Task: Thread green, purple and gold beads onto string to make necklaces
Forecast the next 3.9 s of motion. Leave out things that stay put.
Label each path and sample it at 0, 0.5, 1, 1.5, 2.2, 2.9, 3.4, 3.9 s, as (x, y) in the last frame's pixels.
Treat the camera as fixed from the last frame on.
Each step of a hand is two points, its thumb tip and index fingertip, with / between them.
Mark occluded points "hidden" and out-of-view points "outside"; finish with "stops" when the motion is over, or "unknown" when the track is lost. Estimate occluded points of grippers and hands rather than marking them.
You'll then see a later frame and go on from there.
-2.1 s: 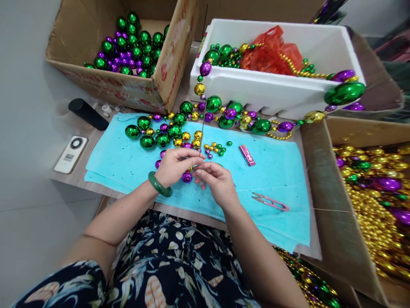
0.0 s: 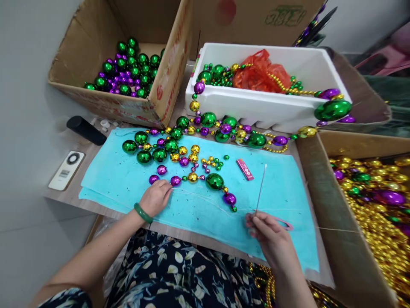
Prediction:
long beading needle: (261, 190) (230, 185) (265, 181) (300, 176) (249, 177) (223, 197) (218, 198) (204, 192)
short unfinished bead strand: (215, 181) (215, 180) (214, 182) (232, 188) stops
small gold bead: hidden hidden hidden hidden hidden (195, 161) (191, 163) (182, 169)
left hand: (171, 189)/(173, 188) (171, 189)/(175, 189) (175, 190)/(179, 189) (184, 188)/(187, 189) (206, 159)/(205, 163) (196, 157)/(198, 156) (192, 163)/(193, 159) (185, 170)/(185, 165)
right hand: (251, 216)/(252, 217) (233, 210)/(235, 212) (261, 208)/(263, 210) (285, 204)/(288, 206) (258, 220)/(254, 212) (232, 208)/(226, 208) (225, 207)/(219, 206) (221, 208)/(217, 210)

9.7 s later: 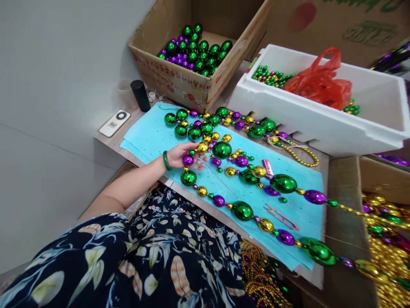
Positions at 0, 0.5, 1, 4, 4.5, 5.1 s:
long beading needle: hidden hidden hidden hidden (228, 185) (275, 190)
finished multicolor bead necklace: (282, 205) (276, 200) (274, 199) (305, 139) stops
left hand: (199, 144)/(208, 151) (196, 141)/(209, 147) (196, 140)/(208, 147) (256, 113)/(251, 115) (202, 139)/(202, 141) (210, 151)/(216, 153)

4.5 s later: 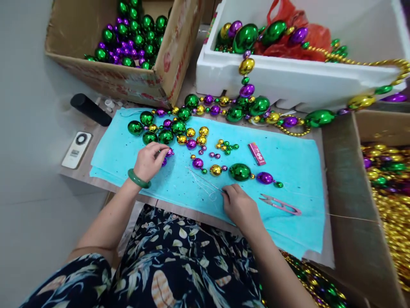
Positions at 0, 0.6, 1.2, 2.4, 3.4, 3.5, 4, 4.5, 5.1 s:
long beading needle: (215, 185) (258, 193) (408, 252) (204, 173) (199, 169) (198, 166) (198, 178) (192, 188) (185, 176)
small gold bead: (193, 157) (193, 157) (191, 151) (182, 144) (211, 185) (212, 185) (207, 186) (200, 198) (204, 194)
large round green bead: (149, 138) (149, 138) (149, 138) (149, 138) (149, 138) (152, 139) (145, 136) (153, 148) (157, 146)
left hand: (168, 149)/(170, 149) (185, 156)/(193, 155) (191, 154)/(197, 151) (182, 146)/(179, 140) (158, 152)/(155, 143) (155, 144)/(151, 134) (148, 141)/(140, 129) (141, 144)/(154, 143) (145, 142)/(160, 141)
right hand: (225, 192)/(223, 191) (260, 200)/(259, 202) (356, 241)/(357, 240) (219, 193)/(220, 197) (213, 189)/(214, 191) (212, 188)/(213, 190) (209, 193)/(209, 196) (203, 200)/(202, 205) (208, 198)/(208, 202)

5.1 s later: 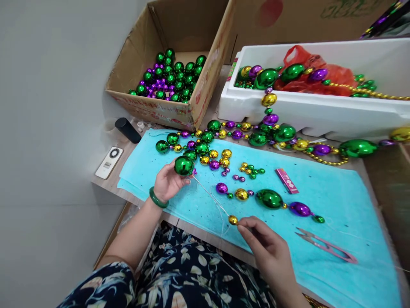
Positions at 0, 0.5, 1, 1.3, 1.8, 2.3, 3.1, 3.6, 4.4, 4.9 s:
long beading needle: (211, 198) (218, 203) (223, 205) (223, 205) (212, 188) (217, 187) (258, 191) (305, 192) (237, 197) (245, 198)
small gold bead: (233, 220) (230, 213) (232, 212) (231, 213) (233, 211) hidden hidden (241, 206) stops
large round green bead: (184, 166) (200, 184) (206, 189) (206, 188) (221, 200) (228, 204) (246, 221) stops
small light purple bead: hidden hidden hidden hidden (224, 174) (224, 174) (224, 174) (223, 171) (220, 165) (241, 189)
left hand: (176, 162)/(188, 161) (196, 191)/(198, 171) (202, 200)/(205, 175) (200, 197)/(204, 174) (215, 201)/(222, 189) (222, 189)/(229, 194) (225, 174)/(230, 174) (226, 176)/(228, 175) (215, 163)/(218, 159) (209, 168)/(212, 162)
right hand: (238, 224)/(237, 229) (233, 216)/(232, 219) (233, 214)/(233, 216) (233, 215)/(233, 216) (231, 212)/(232, 213) (233, 211)/(228, 204) (261, 213)/(257, 216) (302, 237)/(294, 236) (257, 225)/(252, 226) (255, 217)/(250, 219)

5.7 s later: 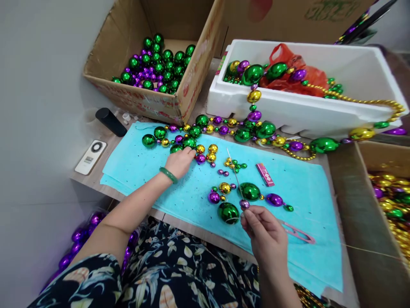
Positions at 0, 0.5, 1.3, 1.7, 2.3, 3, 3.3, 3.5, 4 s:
long beading needle: (235, 175) (221, 186) (216, 184) (218, 186) (228, 187) (233, 178) (225, 175) (226, 176) (231, 175)
small light purple bead: (244, 204) (234, 208) (232, 206) (232, 206) (238, 209) (246, 204) (242, 204) (242, 205) (243, 201)
medium gold bead: (193, 154) (188, 142) (201, 159) (208, 169) (230, 195) (238, 189) (233, 189) (233, 190) (236, 188)
small green bead: hidden hidden hidden hidden hidden (222, 144) (215, 146) (216, 147) (233, 176)
left hand: (191, 159)/(194, 156) (188, 140)/(189, 139) (202, 158)/(205, 151) (207, 174)/(216, 160) (238, 163)/(241, 168) (220, 141)/(226, 140) (213, 143)/(220, 142) (215, 145)/(221, 143) (205, 162)/(208, 162)
right hand: (245, 211)/(244, 214) (237, 213)/(235, 217) (235, 211)/(232, 215) (235, 210)/(232, 214) (242, 214)/(238, 219) (248, 211)/(244, 212) (245, 210)/(241, 212) stops

